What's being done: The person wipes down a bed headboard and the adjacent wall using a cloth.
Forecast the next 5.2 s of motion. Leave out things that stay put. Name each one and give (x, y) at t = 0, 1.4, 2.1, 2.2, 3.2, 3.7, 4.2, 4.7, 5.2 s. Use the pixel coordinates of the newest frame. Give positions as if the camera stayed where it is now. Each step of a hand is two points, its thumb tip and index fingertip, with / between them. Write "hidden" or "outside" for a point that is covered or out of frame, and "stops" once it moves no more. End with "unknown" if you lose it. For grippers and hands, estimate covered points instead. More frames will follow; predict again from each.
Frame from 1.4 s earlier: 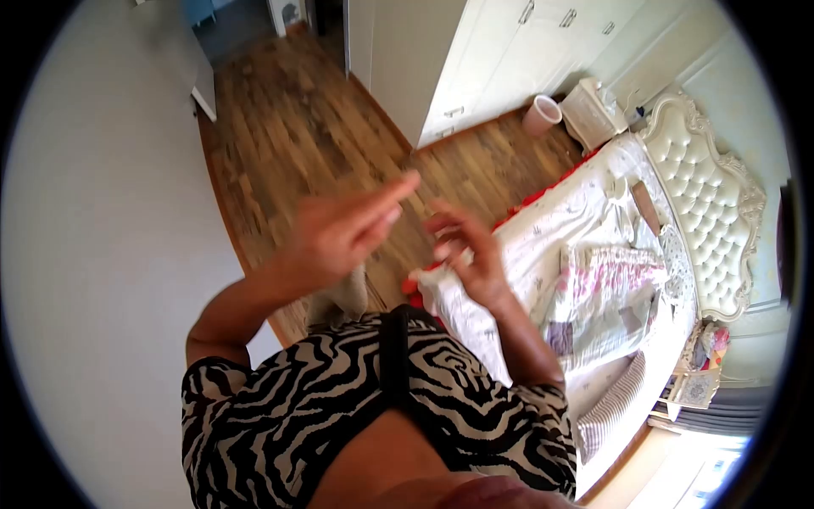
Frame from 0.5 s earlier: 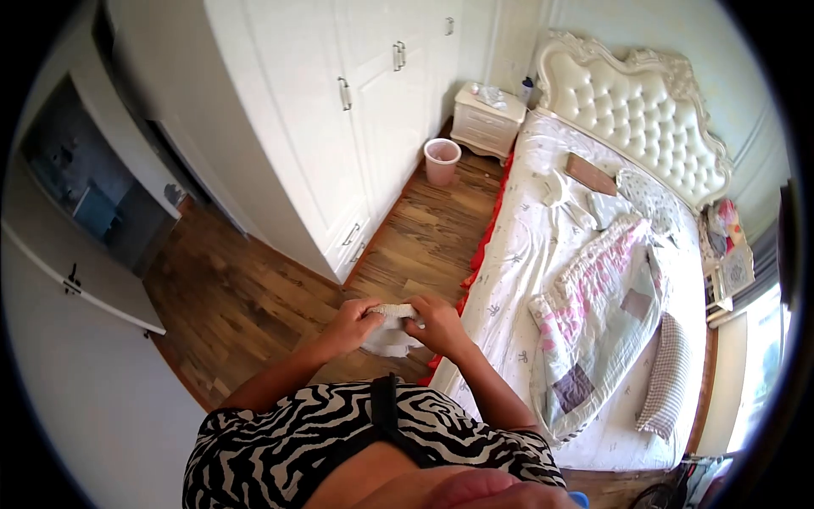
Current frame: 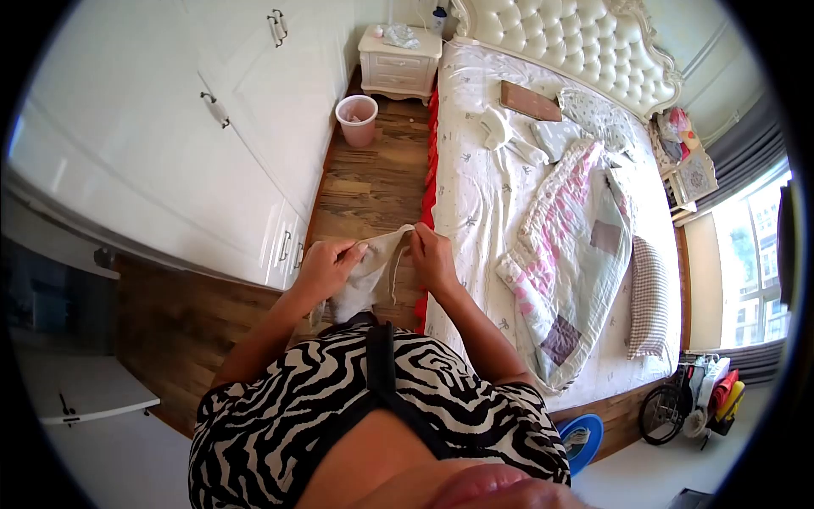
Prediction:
beige cleaning cloth: (369, 270) (463, 17) (469, 3) (473, 1) outside (489, 19) (510, 39) (518, 57) (519, 55)
white charging cable: hidden (464, 44) (464, 44) (464, 44) (464, 44) (464, 44) (464, 44) (498, 54) (499, 53)
left hand: (363, 247)/(355, 255) outside outside outside (414, 9)/(416, 11) (434, 26)/(434, 29) (469, 52)/(468, 54) (497, 65)/(493, 62) (498, 62)/(497, 63)
right hand: (410, 237)/(409, 232) (458, 20)/(460, 15) outside/(466, 1) outside outside (487, 19)/(497, 17) (503, 39)/(515, 40) (511, 56)/(522, 59) (513, 55)/(521, 57)

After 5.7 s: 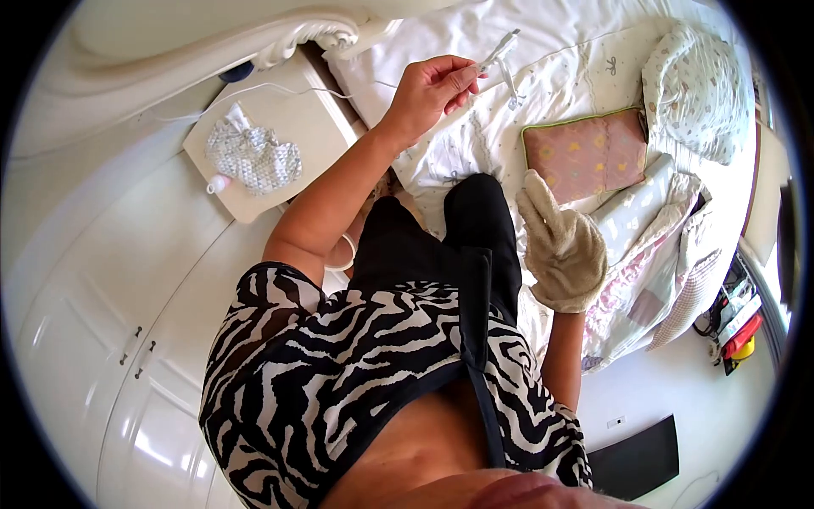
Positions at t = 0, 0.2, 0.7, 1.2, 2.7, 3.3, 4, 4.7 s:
beige cleaning cloth: (562, 251) (550, 253) (515, 267) (501, 250) hidden hidden hidden hidden
white charging cable: (486, 64) (453, 76) (291, 121) (213, 167) hidden hidden hidden hidden
left hand: (474, 71)/(483, 74) (423, 85)/(448, 93) (249, 155)/(252, 140) (138, 192)/(134, 184) unknown
right hand: (543, 241)/(566, 225) (531, 245)/(554, 227) (487, 264)/(508, 229) (479, 251)/(500, 218) unknown

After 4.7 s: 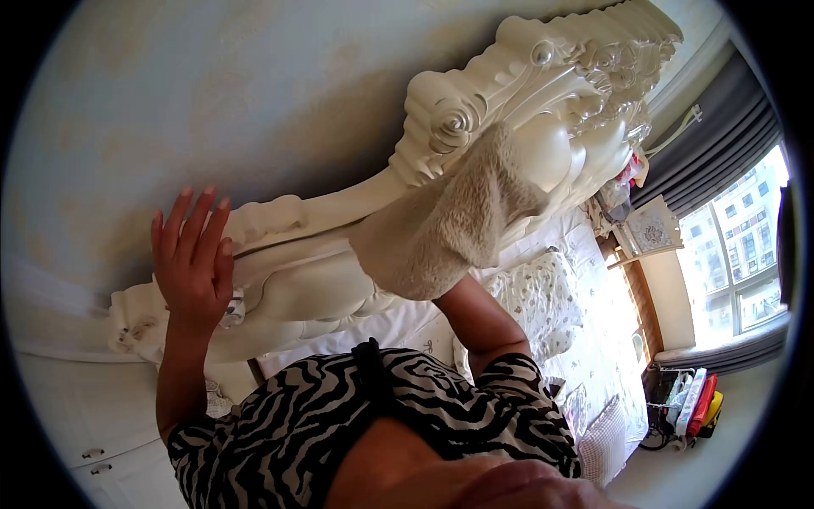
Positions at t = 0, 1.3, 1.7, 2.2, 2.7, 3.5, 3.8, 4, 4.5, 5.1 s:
beige cleaning cloth: (445, 223) (605, 69) (598, 68) (621, 57) (628, 63) (578, 78) (560, 91) stops
left hand: (216, 239)/(219, 202) (232, 76)/(278, 45) (231, 75)/(278, 45) (234, 71)/(278, 46) (231, 73)/(281, 46) (226, 82)/(289, 46) (226, 82)/(286, 45) (229, 82)/(286, 46) stops
right hand: (374, 223)/(391, 175) (602, 35)/(608, 19) (595, 31)/(607, 10) (618, 26)/(630, 17) (622, 6)/(629, 1) (543, 60)/(545, 29) (533, 66)/(541, 37) (529, 53)/(538, 28) (558, 39)/(572, 29) (533, 30)/(536, 9)

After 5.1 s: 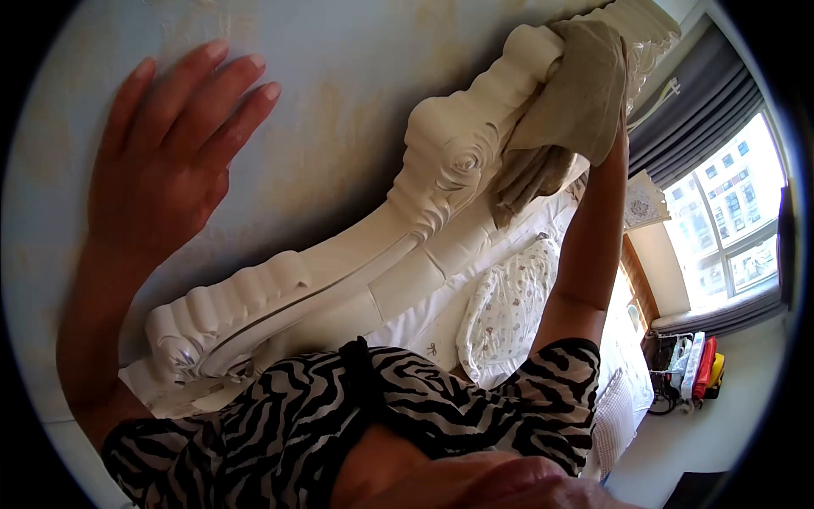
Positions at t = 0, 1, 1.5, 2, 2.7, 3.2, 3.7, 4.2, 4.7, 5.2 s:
beige cleaning cloth: (570, 108) (464, 171) (474, 201) (555, 113) (563, 91) (568, 94) (565, 112) (585, 123) (572, 121) (562, 134)
left hand: (194, 139)/(262, 88) (199, 133)/(270, 89) (221, 141)/(277, 90) (455, 156)/(488, 105) (497, 137)/(537, 100) (493, 134)/(536, 105) (494, 137)/(533, 109) stops
right hand: (541, 37)/(543, 12) (427, 165)/(451, 118) (443, 192)/(465, 167) (536, 84)/(553, 71) (557, 59)/(570, 52) (563, 59)/(587, 58) (593, 84)/(601, 76) (588, 94)/(595, 81) (595, 92)/(605, 77) (596, 105)/(590, 104)

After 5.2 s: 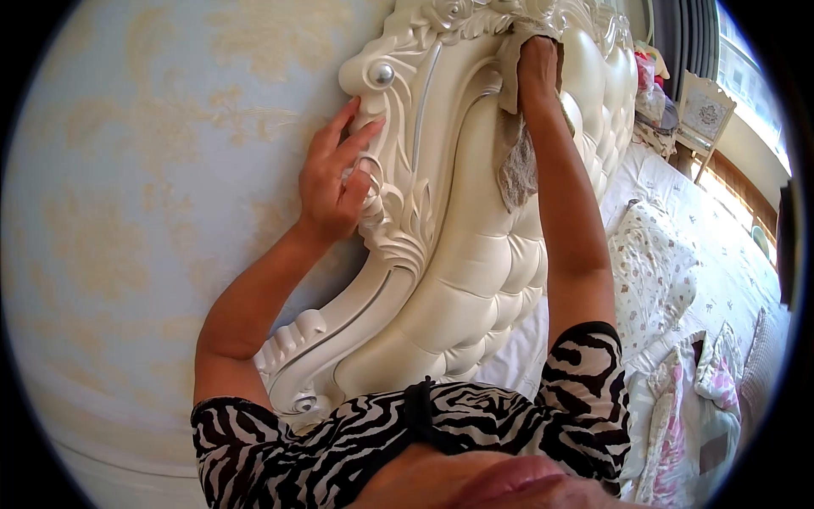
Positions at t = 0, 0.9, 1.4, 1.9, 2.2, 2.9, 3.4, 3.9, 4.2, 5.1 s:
beige cleaning cloth: (518, 95) (538, 100) (500, 97) (476, 110) (478, 121) (515, 133) (517, 117) (521, 124) (528, 138) (526, 130)
right hand: (521, 43)/(518, 46) (532, 40)/(525, 47) (499, 64)/(496, 59) (459, 83)/(462, 66) (467, 73)/(453, 69) (508, 59)/(495, 59) (505, 67)/(495, 68) (517, 84)/(505, 85) (521, 76)/(510, 79) (505, 92)/(508, 92)

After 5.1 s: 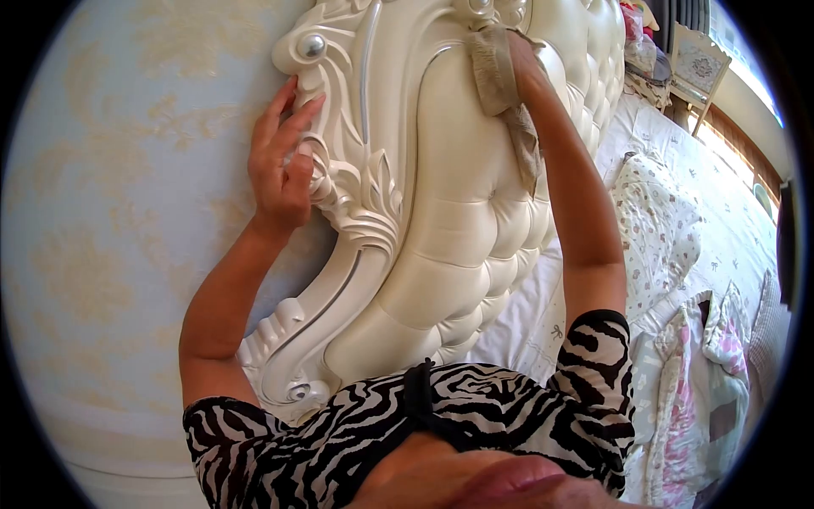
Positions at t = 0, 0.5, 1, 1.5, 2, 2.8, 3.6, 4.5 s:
beige cleaning cloth: (499, 83) (459, 98) (424, 231) (382, 146) (375, 167) (393, 201) (353, 174) (375, 201)
left hand: (302, 149)/(319, 98) (302, 149)/(320, 98) (292, 146)/(307, 99) (273, 139)/(289, 88) (274, 143)/(292, 85) (264, 141)/(292, 84) (275, 140)/(283, 84) (268, 145)/(262, 89)
right hand: (470, 44)/(474, 44) (425, 81)/(425, 60) (394, 238)/(389, 198) (339, 149)/(329, 115) (334, 174)/(327, 126) (346, 224)/(334, 183) (331, 171)/(316, 150) (322, 135)/(332, 127)

